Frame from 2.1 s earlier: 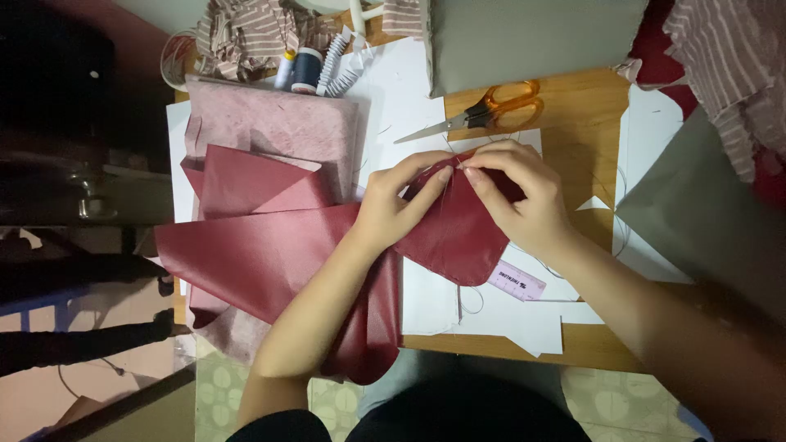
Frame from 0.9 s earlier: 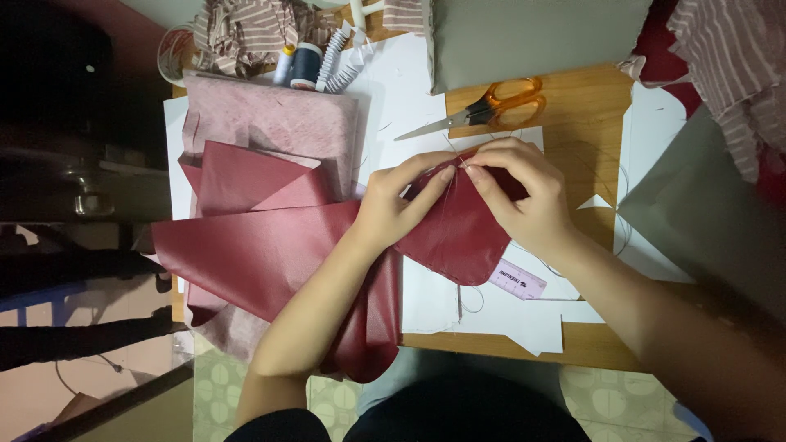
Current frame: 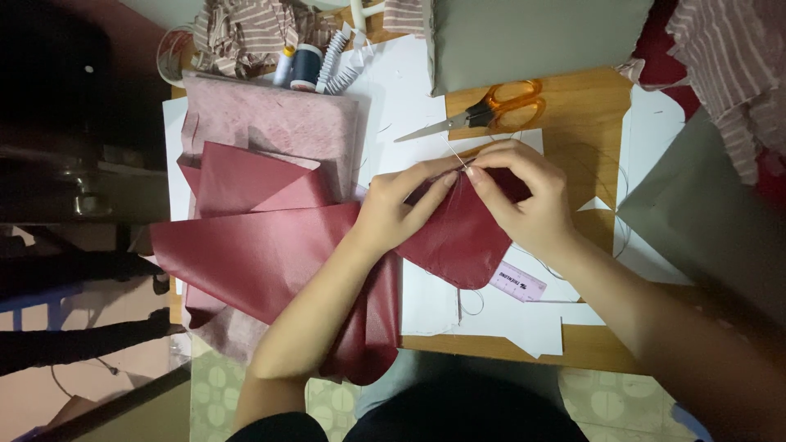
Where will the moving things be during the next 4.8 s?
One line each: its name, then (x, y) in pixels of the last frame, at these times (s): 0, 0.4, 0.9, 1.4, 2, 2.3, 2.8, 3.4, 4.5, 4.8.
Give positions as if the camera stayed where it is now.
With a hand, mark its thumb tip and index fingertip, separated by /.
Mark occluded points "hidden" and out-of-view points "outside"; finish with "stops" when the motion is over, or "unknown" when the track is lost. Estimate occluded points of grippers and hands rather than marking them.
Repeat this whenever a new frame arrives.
red leather piece with white backing: (458, 231) (459, 213) (452, 198) (429, 173) (448, 206) (454, 216) (461, 225) (465, 230) stops
sewing needle with dark thread: (461, 161) (477, 149) (496, 137) hidden hidden hidden hidden (456, 143) stops
left hand: (452, 178)/(461, 163) (432, 164)/(439, 150) (419, 148)/(425, 134) (385, 138)/(391, 125) (412, 159)/(420, 154) (427, 163)/(440, 158) (441, 164)/(455, 160) (449, 172)/(454, 175) (452, 169)/(459, 170) (450, 171)/(458, 167)
right hand: (470, 168)/(470, 167) (531, 111)/(500, 115) (508, 132)/(504, 141) (524, 306)/(521, 283) (514, 136)/(491, 150) (459, 115)/(416, 161) (457, 142)/(421, 161) (465, 158)/(444, 154) (463, 152)/(447, 151) (470, 144)/(452, 146)

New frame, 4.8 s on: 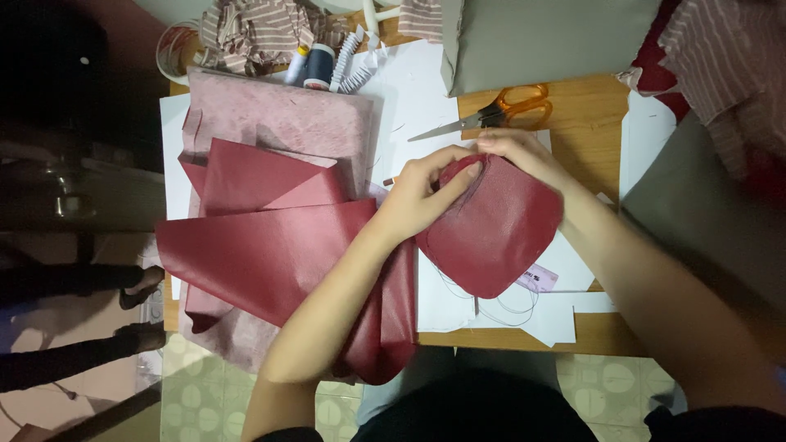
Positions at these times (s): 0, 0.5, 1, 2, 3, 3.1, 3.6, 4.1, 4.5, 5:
red leather piece with white backing: (490, 226) (491, 223) (491, 224) (493, 223) (479, 219) (481, 219) (479, 221) (484, 219) (480, 213) (488, 213)
left hand: (475, 170)/(482, 166) (476, 163)/(489, 158) (474, 166)/(489, 162) (480, 167)/(493, 159) (468, 158)/(483, 147) (470, 155)/(484, 146) (471, 154)/(481, 150) (472, 153)/(484, 153) (465, 155)/(477, 147) (462, 172)/(472, 160)
right hand: (484, 146)/(465, 149) (488, 142)/(472, 154) (491, 137)/(488, 154) (487, 133)/(486, 152) (479, 124)/(485, 152) (479, 124)/(485, 152) (480, 118)/(463, 133) (500, 110)/(481, 126) (531, 96)/(513, 107) (593, 82)/(561, 108)

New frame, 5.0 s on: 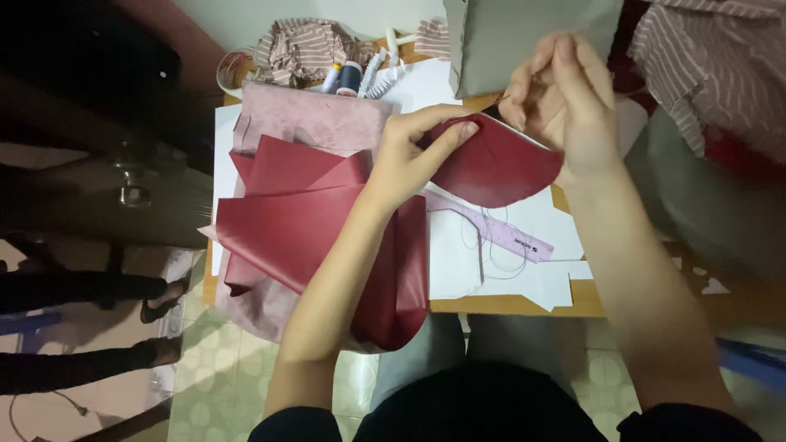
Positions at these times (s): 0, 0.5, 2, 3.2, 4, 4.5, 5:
red leather piece with white backing: (491, 162) (501, 181) (481, 193) (479, 192) (479, 191) (477, 189) (480, 202)
left hand: (471, 128)/(477, 120) (489, 137)/(497, 128) (470, 139)/(477, 142) (463, 138)/(471, 135) (464, 140)/(474, 140) (464, 143)/(470, 136) (473, 157)/(481, 146)
right hand: (559, 44)/(540, 68) (537, 95)/(519, 110) (533, 114)/(522, 129) (540, 103)/(531, 123) (551, 97)/(545, 117) (567, 91)/(556, 105) (523, 119)/(516, 107)

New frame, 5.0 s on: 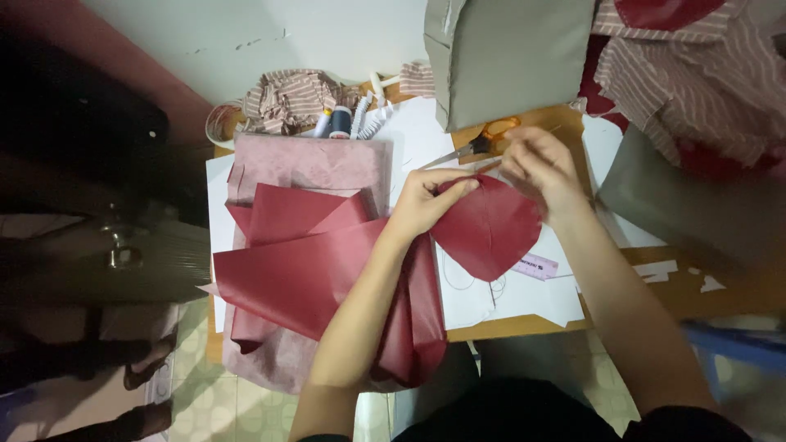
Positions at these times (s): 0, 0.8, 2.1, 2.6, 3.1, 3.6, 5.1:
red leather piece with white backing: (486, 227) (485, 232) (485, 227) (485, 228) (484, 228) (485, 234) (500, 213)
sewing needle with dark thread: hidden (476, 175) (481, 166) (486, 161) (489, 158) (479, 177) (495, 163)
right hand: (516, 145)/(508, 134) (484, 179)/(472, 165) (490, 160)/(488, 153) (495, 152)/(493, 143) (496, 157)/(495, 133) (477, 176)/(463, 169) (510, 155)/(510, 151)

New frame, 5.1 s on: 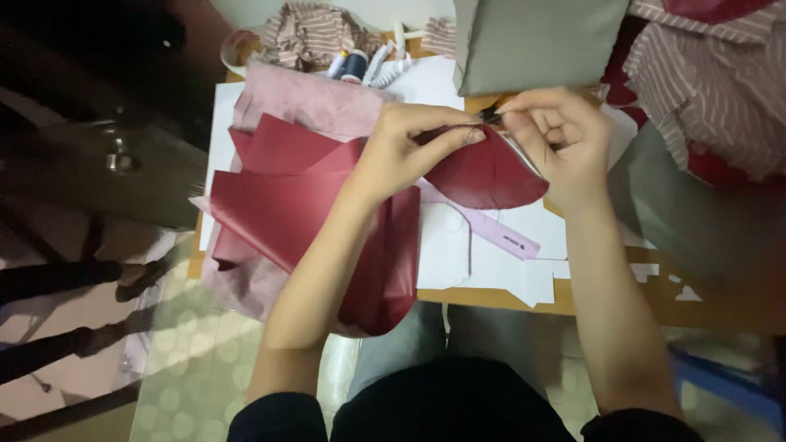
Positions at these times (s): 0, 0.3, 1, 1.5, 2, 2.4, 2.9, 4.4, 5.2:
red leather piece with white backing: (484, 168) (473, 149) (477, 79) (481, 97) (451, 66) (446, 68) (421, 64) (432, 67) (414, 52)
sewing needle with dark thread: (491, 120) (487, 89) (491, 43) (538, 79) (492, 49) (462, 51) (468, 63) (498, 56) (502, 29)
left hand: (475, 138)/(483, 122) (471, 115)/(479, 99) (447, 56)/(465, 44) (459, 80)/(489, 57) (433, 36)/(445, 32) (421, 49)/(421, 54) (415, 55)/(423, 55) (417, 70)/(432, 61) (409, 84)/(415, 76)
right hand: (508, 113)/(509, 110) (500, 86)/(501, 81) (514, 44)/(509, 41) (568, 77)/(571, 71) (521, 56)/(514, 62) (488, 58)/(478, 62) (495, 69)/(487, 71) (527, 44)/(524, 43) (528, 25)/(517, 20)

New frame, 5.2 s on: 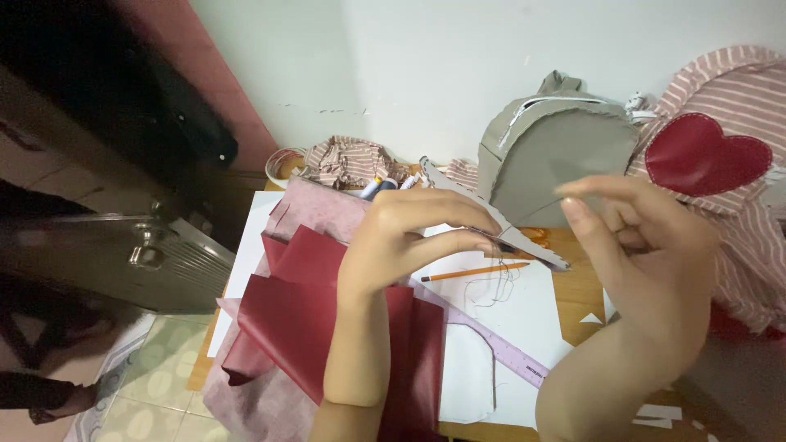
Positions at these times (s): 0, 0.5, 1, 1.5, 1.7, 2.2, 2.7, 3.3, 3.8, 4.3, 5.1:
red leather piece with white backing: (494, 221) (498, 222) (497, 229) (507, 250) (513, 252) (507, 222) (492, 184) (483, 158) (494, 173) (494, 165) (509, 156)
sewing needle with dark thread: (553, 203) (511, 229) (501, 239) (502, 229) (509, 229) (552, 215) (596, 205) (544, 234) (513, 234) (506, 237) (521, 231)
left hand: (490, 246)/(491, 237) (495, 246)/(499, 233) (501, 253)/(503, 236) (502, 238)/(503, 232) (500, 232)/(502, 236) (504, 243)/(507, 232) (476, 226)/(495, 220) (471, 222)/(490, 207) (492, 233)/(500, 212) (491, 231)/(503, 219) (520, 266)/(476, 236)
right hand: (574, 203)/(566, 199) (527, 242)/(515, 212) (518, 246)/(509, 233) (521, 233)/(518, 226) (528, 231)/(525, 224) (582, 204)/(581, 211) (625, 195)/(629, 200) (545, 236)/(558, 204) (522, 238)/(522, 214) (528, 237)/(519, 229) (543, 226)/(537, 219)

